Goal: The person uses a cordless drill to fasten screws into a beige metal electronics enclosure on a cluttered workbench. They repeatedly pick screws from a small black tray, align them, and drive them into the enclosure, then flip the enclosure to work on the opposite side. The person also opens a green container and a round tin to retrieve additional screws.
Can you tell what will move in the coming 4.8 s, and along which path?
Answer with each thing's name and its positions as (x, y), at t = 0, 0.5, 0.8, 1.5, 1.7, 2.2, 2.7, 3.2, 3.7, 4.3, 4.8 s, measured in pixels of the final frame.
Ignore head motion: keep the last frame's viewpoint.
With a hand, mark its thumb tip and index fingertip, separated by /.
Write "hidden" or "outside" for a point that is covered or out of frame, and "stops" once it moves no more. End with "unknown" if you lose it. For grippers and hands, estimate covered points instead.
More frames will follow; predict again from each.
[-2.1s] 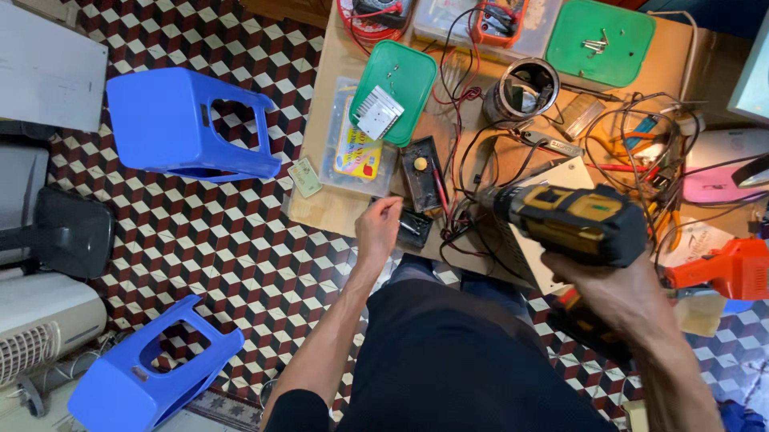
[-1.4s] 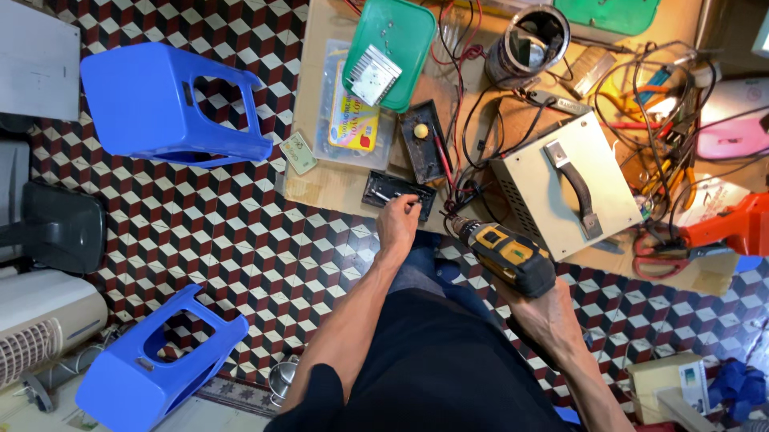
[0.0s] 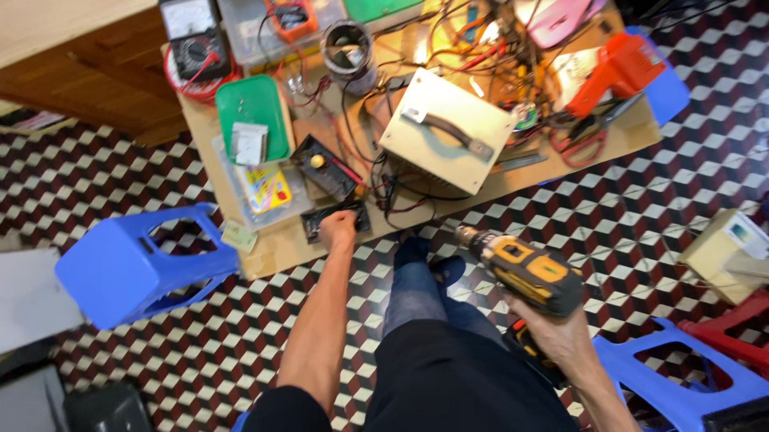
yellow and black cordless drill: (531, 272) (517, 270) (502, 269) (510, 263) (509, 262) (512, 261) (528, 259) (490, 229) (437, 209) (414, 197) (405, 123)
small dark screw: hidden hidden hidden hidden hidden (376, 224) (390, 219) (402, 157) (389, 152) (399, 149) (403, 149)
left hand: (353, 212)/(349, 214) (353, 218)/(348, 217) (355, 209)/(356, 216) (347, 217)/(352, 221) (339, 219)/(346, 221) (363, 222)/(374, 221) (380, 216)/(385, 216) (393, 167)/(400, 157) (392, 158)/(405, 152) (397, 161)/(400, 146) (390, 153)/(393, 146)
right hand: (507, 301)/(511, 279) (499, 303)/(499, 284) (487, 304)/(487, 288) (487, 301)/(486, 281) (487, 302)/(485, 281) (488, 301)/(485, 281) (503, 297)/(501, 273) (469, 261)/(468, 242) (423, 236)/(435, 228) (403, 222)/(423, 177) (396, 152)/(406, 130)

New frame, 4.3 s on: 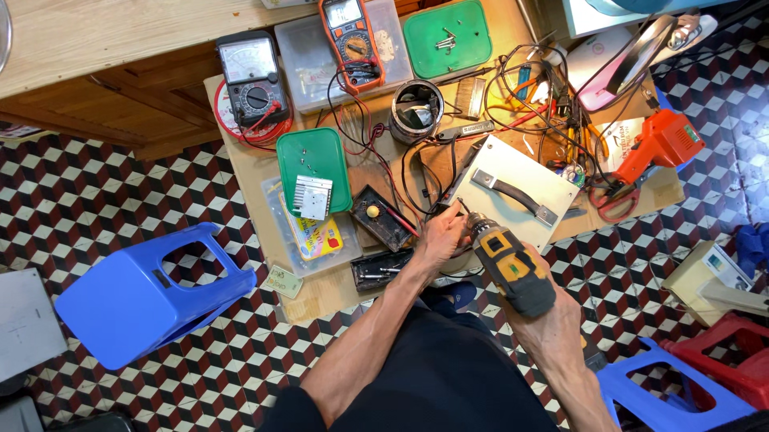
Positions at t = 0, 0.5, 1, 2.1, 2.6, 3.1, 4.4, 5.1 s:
yellow and black cordless drill: (512, 266) (517, 203) (518, 206) (509, 197) (503, 199) (500, 199) (467, 331) (485, 325)
small dark screw: (460, 200) (462, 199) (464, 200) (456, 200) (456, 200) (454, 201) (443, 196) (443, 196)
left hand: (465, 215)/(459, 196) (452, 204)/(450, 195) (454, 203)/(450, 197) (452, 204)/(449, 198) (450, 204)/(447, 198) (449, 204)/(447, 199) (347, 271)/(344, 270) (350, 262)/(346, 262)
right hand: (502, 290)/(520, 247) (511, 232)/(514, 207) (515, 231)/(519, 211) (517, 234)/(532, 222) (510, 236)/(523, 209) (515, 232)/(522, 205) (460, 368)/(455, 350) (474, 358)/(481, 345)

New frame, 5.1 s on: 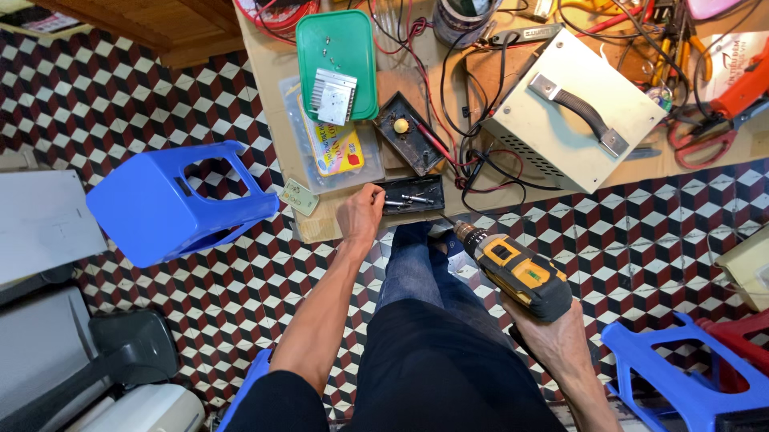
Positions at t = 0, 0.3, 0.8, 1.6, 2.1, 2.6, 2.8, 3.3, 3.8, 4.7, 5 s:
yellow and black cordless drill: (523, 272) (559, 283) (625, 318) (632, 320) (623, 308) (651, 297) (650, 293) (672, 219) (693, 206) (706, 206) (702, 210)
small dark screw: hidden (428, 176) (523, 174) (557, 176) (583, 199) (584, 192) (584, 192) (588, 195) (615, 192) (633, 190) (635, 191)
left hand: (382, 192)/(378, 191) (415, 181)/(414, 174) (510, 169)/(520, 170) (546, 173)/(551, 174) (584, 204)/(590, 206) (587, 206)/(589, 196) (585, 203)/(587, 195) (585, 206)/(587, 195) (587, 206)/(590, 166) (586, 191)/(605, 150) (586, 190)/(605, 150)
right hand: (505, 304)/(514, 292) (528, 308)/(537, 289) (575, 320)/(586, 306) (581, 323)/(590, 310) (591, 322)/(605, 316) (612, 307)/(624, 293) (611, 303)/(624, 290) (670, 251)/(686, 238) (670, 243)/(687, 239) (688, 242)/(702, 234) (694, 248)/(705, 236)

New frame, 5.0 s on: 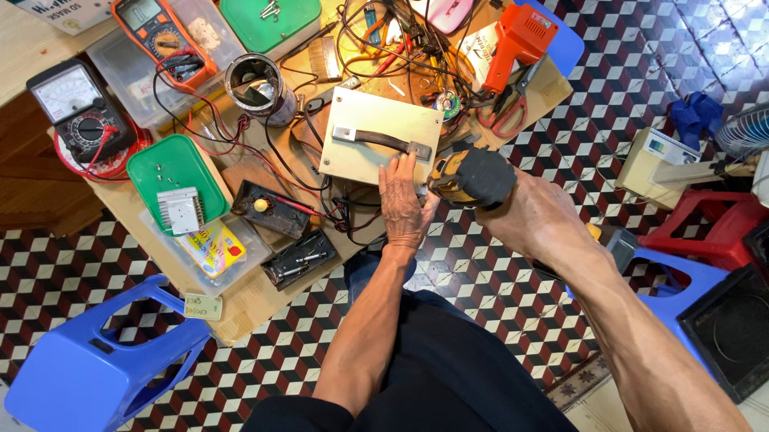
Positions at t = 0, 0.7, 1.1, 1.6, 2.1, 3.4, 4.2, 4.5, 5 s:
yellow and black cordless drill: (476, 178) (461, 181) (488, 172) (411, 263) (423, 278) (521, 252) (531, 214) (523, 212) (512, 224)
small dark screw: hidden hidden hidden hidden hidden (391, 165) (411, 120) (418, 120) (428, 128)
left hand: (425, 190)/(410, 156) (431, 193)/(414, 156) (417, 220)/(400, 188) (286, 268)/(282, 261) (281, 263)/(281, 262) (373, 164)/(375, 164) (404, 119)/(413, 119) (410, 120)/(418, 120) (419, 123)/(429, 129)
right hand: (484, 210)/(493, 195) (487, 212)/(477, 178) (531, 191)/(517, 162) (416, 294)/(419, 274) (423, 307)/(433, 296) (484, 277)/(490, 258) (488, 232)/(496, 219) (488, 232)/(495, 217) (494, 244)/(503, 233)

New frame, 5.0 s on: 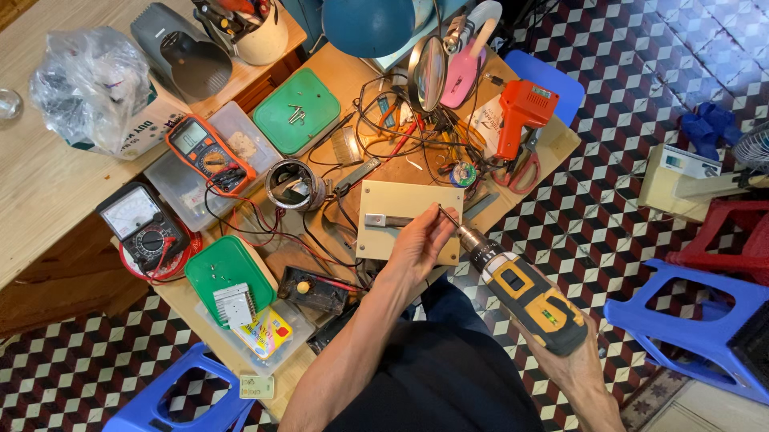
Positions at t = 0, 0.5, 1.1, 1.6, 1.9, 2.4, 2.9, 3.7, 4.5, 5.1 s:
yellow and black cordless drill: (535, 302) (540, 265) (533, 256) (524, 253) (526, 254) (531, 251) (509, 228) (491, 187) (498, 184) (507, 181)
small dark screw: (441, 209) (462, 205) (458, 204) (459, 202) (458, 200) (457, 200) (459, 199) hidden (449, 197) (449, 199)
left hand: (432, 206)/(441, 208) (469, 224)/(459, 207) (470, 231)/(452, 207) (471, 232)/(455, 207) (472, 230)/(456, 205) (471, 229)/(454, 203) (467, 223)/(456, 201) (462, 205)/(450, 188) (443, 222)/(419, 178) (444, 221)/(419, 178)
right hand: (519, 325)/(527, 310) (521, 292)/(531, 273) (516, 289)/(529, 272) (514, 285)/(529, 273) (516, 283)/(531, 271) (518, 281)/(530, 269) (518, 256)/(523, 226) (499, 215)/(513, 207) (501, 217)/(519, 205) (507, 217)/(521, 205)

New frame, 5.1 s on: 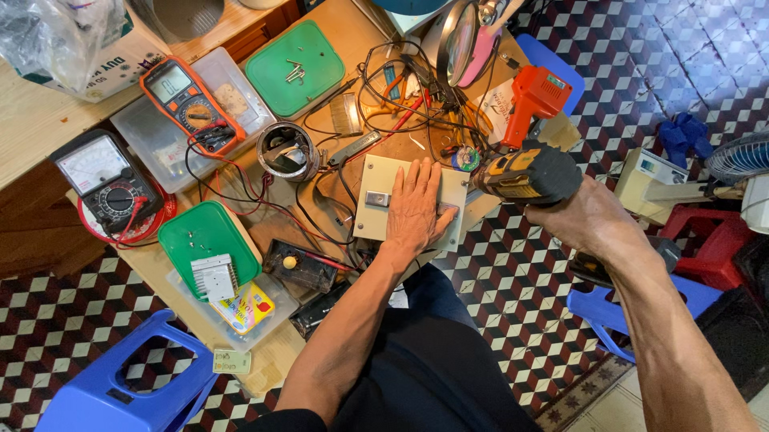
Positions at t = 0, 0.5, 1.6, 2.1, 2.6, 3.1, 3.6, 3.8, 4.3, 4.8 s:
yellow and black cordless drill: (533, 174) (530, 171) (513, 167) (510, 162) (514, 166) (511, 162) (640, 143) (704, 150) (614, 103) (555, 77)
left hand: (456, 211)/(435, 164) (455, 212)/(435, 164) (457, 208)/(436, 161) (454, 207)/(431, 162) (453, 207)/(431, 161) (452, 205)/(432, 159) (455, 202)/(448, 164) (457, 203)/(456, 170) (460, 197)/(469, 168) (437, 220)/(396, 225)
right hand: (531, 211)/(544, 199) (530, 211)/(545, 203) (547, 191)/(527, 163) (543, 191)/(541, 174) (537, 197)/(535, 180) (535, 193)/(536, 179) (610, 190)/(611, 158) (653, 177)/(658, 159) (591, 135)/(586, 129) (542, 106)/(526, 108)

